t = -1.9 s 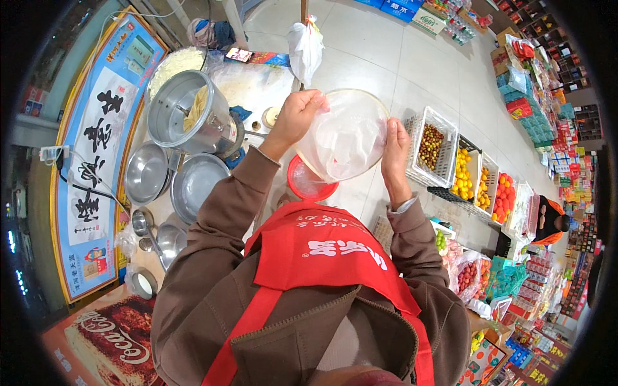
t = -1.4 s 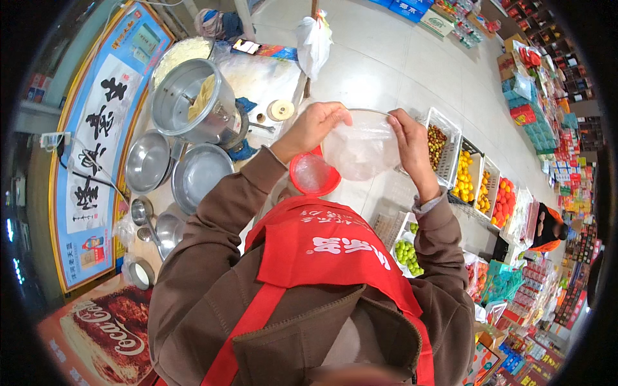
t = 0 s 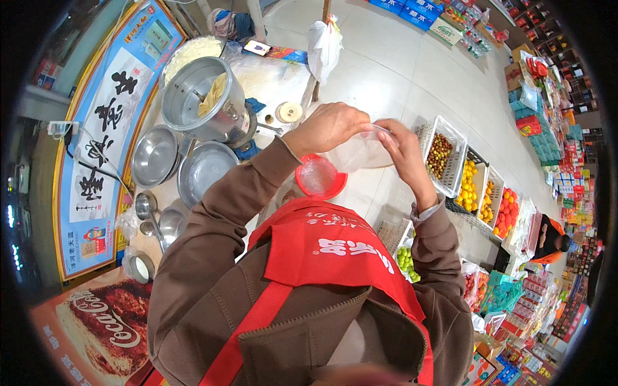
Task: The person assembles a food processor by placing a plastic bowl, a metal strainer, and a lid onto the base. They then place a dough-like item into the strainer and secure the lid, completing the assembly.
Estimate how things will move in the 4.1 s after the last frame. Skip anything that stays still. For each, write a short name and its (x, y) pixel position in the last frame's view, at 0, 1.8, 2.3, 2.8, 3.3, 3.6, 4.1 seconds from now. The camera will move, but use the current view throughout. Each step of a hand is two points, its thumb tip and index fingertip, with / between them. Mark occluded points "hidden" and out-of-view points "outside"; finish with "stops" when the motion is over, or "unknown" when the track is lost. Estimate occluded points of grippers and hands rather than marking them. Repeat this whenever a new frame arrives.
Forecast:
white mesh filter bag with rim: (362, 150) (365, 119) (353, 131) (356, 149) (355, 161) (350, 169) (366, 123)
left hand: (372, 131)/(360, 127) (344, 76)/(352, 85) (354, 102)/(359, 109) (355, 118)/(353, 113) (369, 132)/(367, 131) (367, 141)/(364, 142) (338, 87)/(346, 93)
right hand: (383, 133)/(379, 131) (413, 114)/(404, 111) (412, 128)/(407, 118) (390, 131)/(384, 124) (383, 143)/(387, 140) (375, 147)/(380, 145) (402, 127)/(394, 131)

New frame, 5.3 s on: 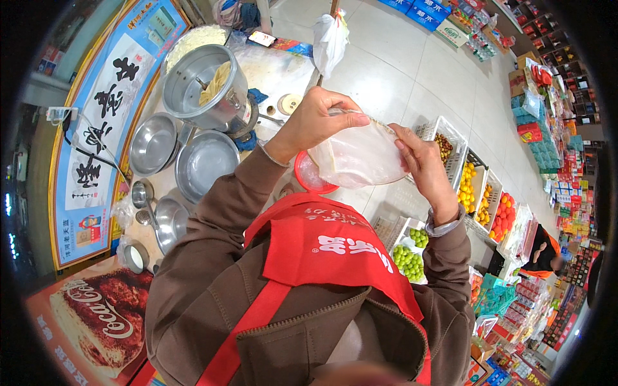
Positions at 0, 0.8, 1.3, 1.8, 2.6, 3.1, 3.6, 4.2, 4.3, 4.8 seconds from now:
white mesh filter bag with rim: (359, 154) (365, 163) (368, 120) (365, 108) (362, 178) (368, 172) stops
left hand: (366, 124)/(362, 120) (373, 135)/(371, 136) (347, 69)/(354, 77) (333, 77)/(341, 78) (375, 165)/(375, 162) (366, 150)/(367, 146) (370, 149)/(371, 145) stops
right hand: (398, 144)/(390, 127) (399, 148)/(388, 132) (419, 116)/(408, 115) (388, 143)/(382, 138) (383, 162)/(377, 162) (393, 158)/(387, 163) (393, 161)/(388, 164) stops

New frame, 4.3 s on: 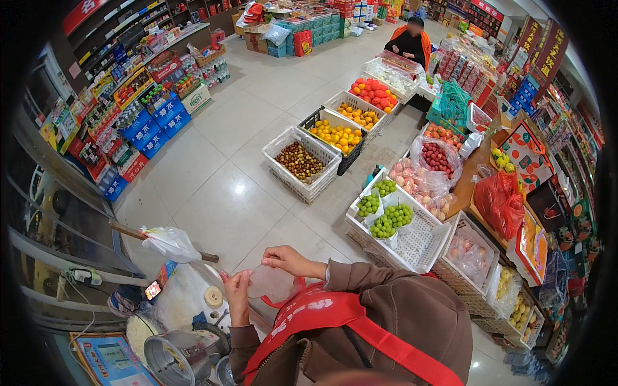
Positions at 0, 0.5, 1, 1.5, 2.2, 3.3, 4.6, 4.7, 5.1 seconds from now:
white mesh filter bag with rim: (270, 283) (271, 284) (271, 285) (272, 285) (258, 281) (254, 298) (240, 291) (239, 291) (244, 286)
left hand: (247, 272)/(252, 273) (246, 273)/(252, 273) (247, 273)/(253, 274) (248, 275)/(253, 275) (243, 271)/(242, 267) (230, 275)/(232, 274) (212, 292)/(213, 279) (211, 292)/(213, 280) (213, 284)/(214, 279)
right hand: (263, 262)/(267, 264) (263, 263)/(268, 264) (264, 264)/(269, 265) (265, 265)/(269, 266) (262, 254)/(262, 256) (241, 271)/(245, 267) (233, 251)/(231, 250) stops

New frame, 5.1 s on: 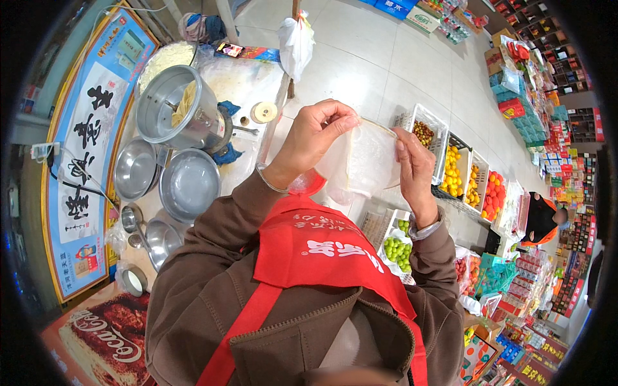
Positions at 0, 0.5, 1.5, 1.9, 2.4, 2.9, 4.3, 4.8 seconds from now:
white mesh filter bag with rim: (363, 160) (356, 171) (361, 173) (348, 142) (357, 155) (350, 165) (369, 182) (371, 179)
left hand: (355, 123)/(356, 122) (363, 140)/(359, 137) (371, 150)/(365, 150) (347, 103)/(349, 107) (357, 127)/(360, 125) (355, 130)/(354, 127) (369, 150)/(368, 151) (373, 140)/(373, 149)
right hand: (398, 141)/(392, 131) (392, 152)/(384, 140) (388, 155)/(379, 143) (393, 131)/(385, 126) (396, 133)/(384, 124) (394, 151)/(383, 137) (414, 170)/(400, 150) (402, 152)/(389, 139)

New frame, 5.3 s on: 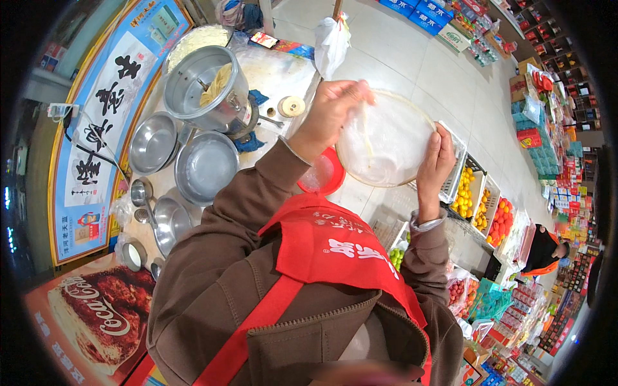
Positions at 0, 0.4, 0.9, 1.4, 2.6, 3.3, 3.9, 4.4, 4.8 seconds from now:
white mesh filter bag with rim: (385, 138) (365, 140) (376, 153) (368, 164) (369, 172) (388, 125) (383, 128) (374, 116) (380, 119)
left hand: (356, 83)/(366, 98) (367, 104)/(369, 111) (380, 131)/(381, 128) (386, 134)/(380, 134) (372, 139)/(357, 147) (359, 64)/(365, 75) (369, 123)/(387, 128) (343, 107)/(373, 102) (346, 124)/(360, 116)
right hand: (434, 134)/(430, 128) (431, 140)/(435, 125) (408, 140)/(404, 134) (405, 147)/(404, 148) (396, 164)/(392, 155) (418, 154)/(408, 142) (415, 159)/(407, 149) (413, 155)/(406, 141) (415, 158)/(407, 147)

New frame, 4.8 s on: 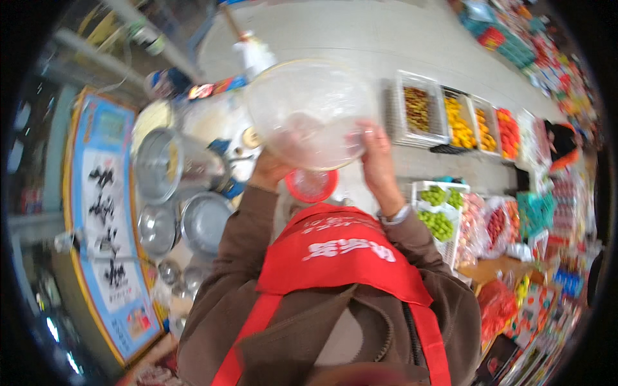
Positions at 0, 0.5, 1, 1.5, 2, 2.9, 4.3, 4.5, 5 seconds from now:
white mesh filter bag with rim: (312, 114) (294, 134) (325, 126) (356, 147) (358, 162) (341, 153) (176, 276) (185, 272) (200, 287)
yellow cloth: (173, 160) (173, 160) (173, 160) (173, 160) (173, 160) (173, 160) (184, 172) (192, 173) (173, 168)
left hand: (285, 137)/(297, 120) (283, 132)/(288, 126) (285, 149)/(284, 143) (196, 179)/(179, 172) (190, 181)/(183, 177) (191, 179)/(184, 175) (184, 283)/(181, 277) (190, 285)/(188, 278) (205, 296)/(202, 291)
right hand: (364, 131)/(353, 123) (342, 136)/(334, 132) (367, 134)/(361, 129) (386, 144)/(383, 137) (390, 157)/(385, 151) (369, 143)/(364, 138) (190, 159)/(184, 161) (202, 165)/(197, 168) (167, 166)/(169, 163)

